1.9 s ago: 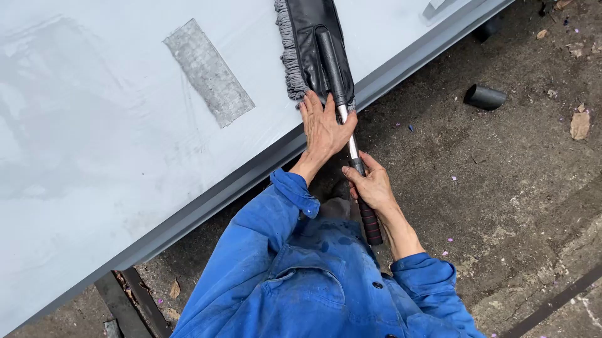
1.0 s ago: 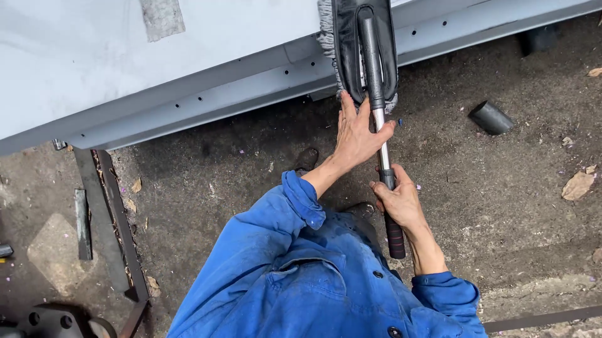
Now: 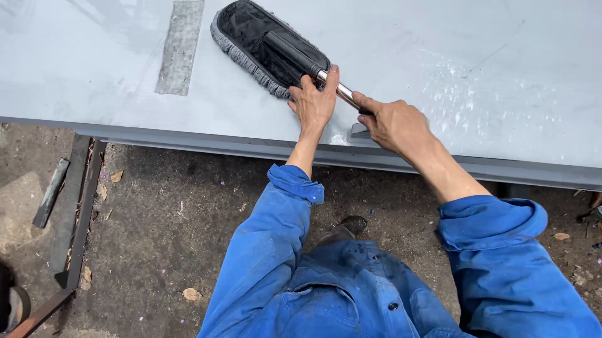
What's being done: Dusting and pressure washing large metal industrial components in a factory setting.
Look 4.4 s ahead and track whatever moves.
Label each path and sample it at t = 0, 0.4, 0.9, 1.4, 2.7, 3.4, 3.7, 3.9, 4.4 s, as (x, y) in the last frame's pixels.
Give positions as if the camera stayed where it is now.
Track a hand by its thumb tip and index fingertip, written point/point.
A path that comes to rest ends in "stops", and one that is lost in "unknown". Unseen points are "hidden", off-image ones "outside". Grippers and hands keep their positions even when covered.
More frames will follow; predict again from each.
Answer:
grey-fringed black duster with metal handle: (310, 69) (397, 87) outside outside outside outside outside outside outside
left hand: (338, 67)/(316, 79) (371, 87)/(347, 89) (423, 112)/(402, 106) (427, 107)/(405, 94) (480, 242)/(458, 247) outside outside outside outside
right hand: (365, 118)/(357, 100) (464, 134)/(454, 119) outside outside outside outside outside outside outside

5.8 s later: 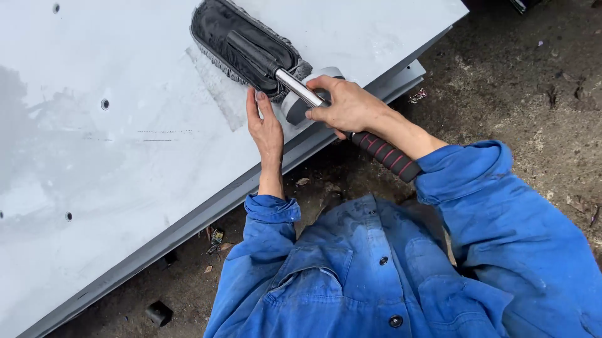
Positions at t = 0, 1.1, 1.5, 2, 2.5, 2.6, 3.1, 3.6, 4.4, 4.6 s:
grey-fringed black duster with metal handle: (271, 68) outside outside (441, 6) outside outside outside (413, 81) (395, 77) (333, 124)
left hand: (262, 83)/(251, 77) (267, 57)/(249, 58) (322, 63)/(309, 63) (353, 91)/(336, 99) (374, 99)/(355, 114) (370, 83)/(350, 100) (397, 76)/(369, 100) (423, 80)/(376, 126) (381, 87)/(363, 95) (323, 130)/(319, 127)
right hand: (314, 111)/(312, 82) outside outside (537, 4)/(524, 9) outside outside outside (508, 35)/(470, 36) (483, 34)/(458, 26) (406, 86)/(382, 81)

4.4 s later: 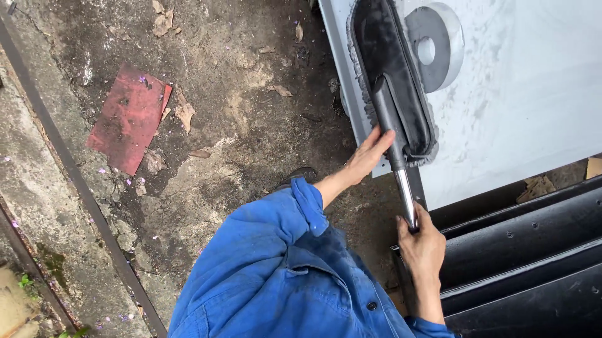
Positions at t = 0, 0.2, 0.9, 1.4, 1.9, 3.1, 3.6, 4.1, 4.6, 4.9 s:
grey-fringed black duster with metal handle: (393, 148) (370, 77) (394, 217) (354, 61) outside outside outside outside hidden hidden
left hand: (394, 132)/(386, 117) (371, 62)/(369, 63) (395, 224)/(397, 221) (359, 53)/(358, 57) outside outside outside unknown
right hand: (400, 220)/(413, 205) (380, 157)/(393, 137) (392, 288)/(403, 287) (356, 132)/(369, 136) outside outside outside outside unknown

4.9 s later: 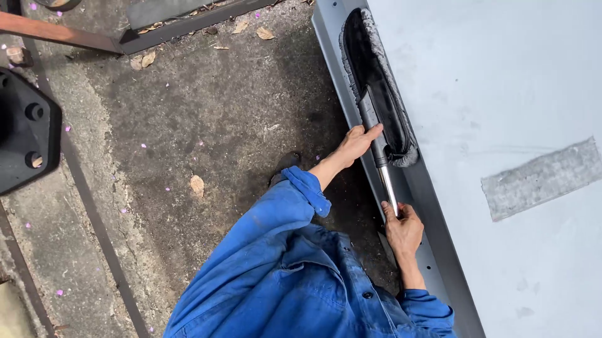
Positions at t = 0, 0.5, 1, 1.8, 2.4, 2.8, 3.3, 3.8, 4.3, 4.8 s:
grey-fringed black duster with metal handle: (376, 139) (330, 36) (356, 263) outside outside outside outside outside outside outside
left hand: (382, 121)/(374, 130) (333, 10)/(333, 30) (367, 256)/(354, 256) (317, 286)/(320, 275) outside outside outside outside outside outside
right hand: (385, 198)/(397, 204) (336, 97)/(346, 105) (328, 330)/outside outside outside outside outside outside outside outside

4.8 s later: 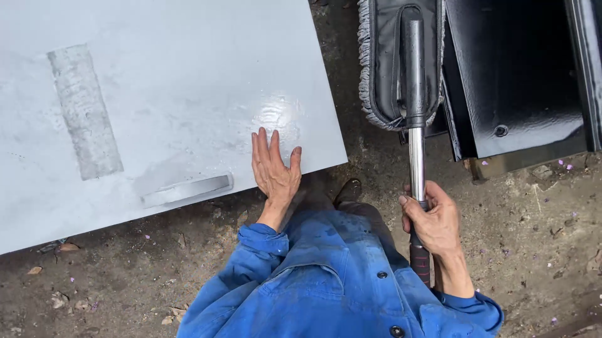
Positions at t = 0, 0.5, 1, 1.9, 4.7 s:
grey-fringed black duster with metal handle: (415, 108) outside outside outside hidden
left hand: (301, 153)/(280, 138) (301, 140)/(273, 129) (293, 137)/(262, 138) (297, 29)/(277, 31) outside
right hand: (400, 204)/(405, 195) outside outside outside outside

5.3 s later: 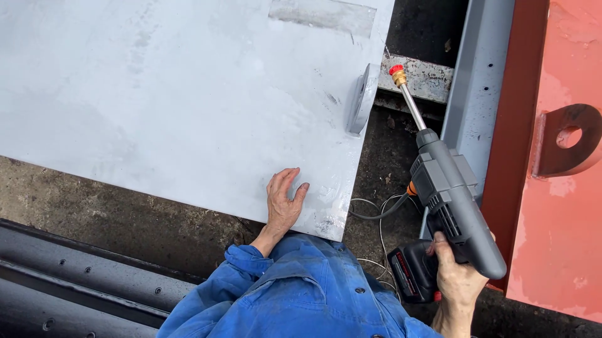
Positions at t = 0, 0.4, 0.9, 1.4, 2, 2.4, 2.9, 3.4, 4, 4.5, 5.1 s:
cordless pressure washer gun with red nozzle: (446, 192) (440, 177) (399, 220) (426, 267) (410, 289) (421, 283) (383, 261) (331, 251) (297, 262) (273, 265) (260, 263)
left hand: (308, 187)/(299, 171) (293, 183)/(283, 168) (269, 154)/(266, 145) (310, 165)/(304, 154) (255, 177)/(245, 166) (220, 202)/(198, 204) (237, 225)/(241, 207) (230, 247)/(245, 218) (230, 234)/(247, 211) (231, 231)/(248, 210) (233, 227)/(248, 209)
right hand: (437, 239)/(465, 221) (433, 227)/(450, 213) (413, 268)/(428, 246) (442, 322)/(456, 292) outside/(442, 306) (455, 332)/(455, 299) (431, 298)/(416, 268) (376, 284)/(366, 258) (340, 288)/(332, 268) (319, 289)/(309, 270) (307, 287)/(299, 269)

